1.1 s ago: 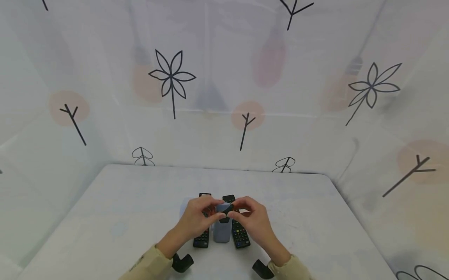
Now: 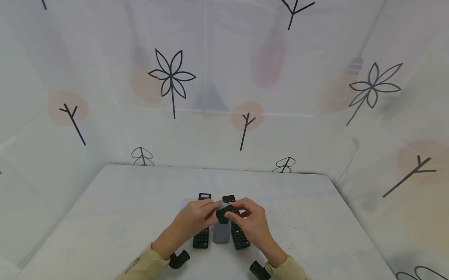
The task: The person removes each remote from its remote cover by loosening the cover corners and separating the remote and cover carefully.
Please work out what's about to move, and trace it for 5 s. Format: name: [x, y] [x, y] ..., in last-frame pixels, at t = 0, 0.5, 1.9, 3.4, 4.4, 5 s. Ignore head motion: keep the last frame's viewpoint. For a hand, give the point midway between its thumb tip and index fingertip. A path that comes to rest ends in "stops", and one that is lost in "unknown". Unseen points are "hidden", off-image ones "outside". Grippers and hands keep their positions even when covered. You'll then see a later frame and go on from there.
left hand: [223, 209] [224, 207] [220, 209] [221, 215] [220, 219] [221, 221]
right hand: [233, 210] [233, 210] [237, 213] [238, 218] [239, 223] [238, 225]

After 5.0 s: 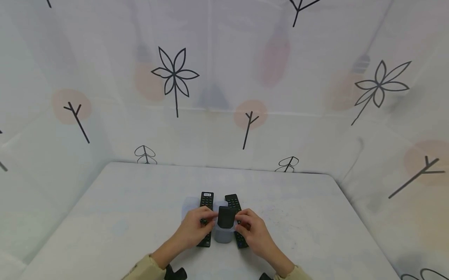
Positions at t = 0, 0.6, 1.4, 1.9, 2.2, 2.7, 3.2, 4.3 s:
black remote with red power button: [225, 222] [225, 222] [226, 223] [227, 222] [227, 223] [226, 223] [229, 218] [231, 211]
translucent pale blue remote cover: [224, 231] [224, 232] [224, 234] [223, 232] [221, 231] [219, 225] [218, 216] [217, 210]
left hand: [223, 220] [223, 223] [224, 224] [224, 219] [224, 213] [226, 216] [221, 210] [219, 208]
right hand: [240, 224] [240, 223] [235, 216] [237, 214] [236, 216] [236, 220] [240, 217] [245, 209]

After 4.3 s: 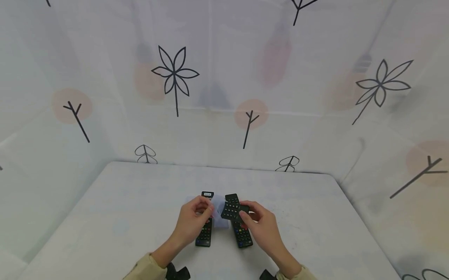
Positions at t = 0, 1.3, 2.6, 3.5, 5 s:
translucent pale blue remote cover: [217, 210] [217, 211] [214, 209] [211, 206] [205, 204]
left hand: [219, 208] [219, 208] [214, 207] [212, 205] [207, 203]
right hand: [246, 209] [252, 212] [258, 211] [261, 211] [263, 211]

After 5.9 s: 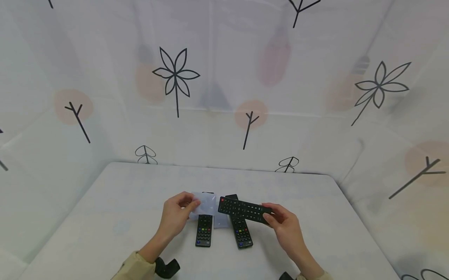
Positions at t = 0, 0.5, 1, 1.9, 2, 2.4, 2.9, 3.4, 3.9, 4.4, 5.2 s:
black remote with red power button: [246, 210] [251, 210] [256, 207] [271, 214] [273, 215] [277, 219] [276, 221] [275, 222] [274, 221] [271, 221] [271, 223]
translucent pale blue remote cover: [203, 204] [204, 204] [209, 204] [227, 207] [229, 206] [240, 207] [249, 209] [253, 218] stops
left hand: [204, 202] [205, 203] [209, 203] [229, 205] [231, 204] [242, 202] [253, 204] [257, 211] stops
right hand: [269, 211] [274, 208] [285, 202] [296, 197] [296, 196] [294, 196] [291, 197] [288, 197] [287, 201] [284, 202] [281, 206]

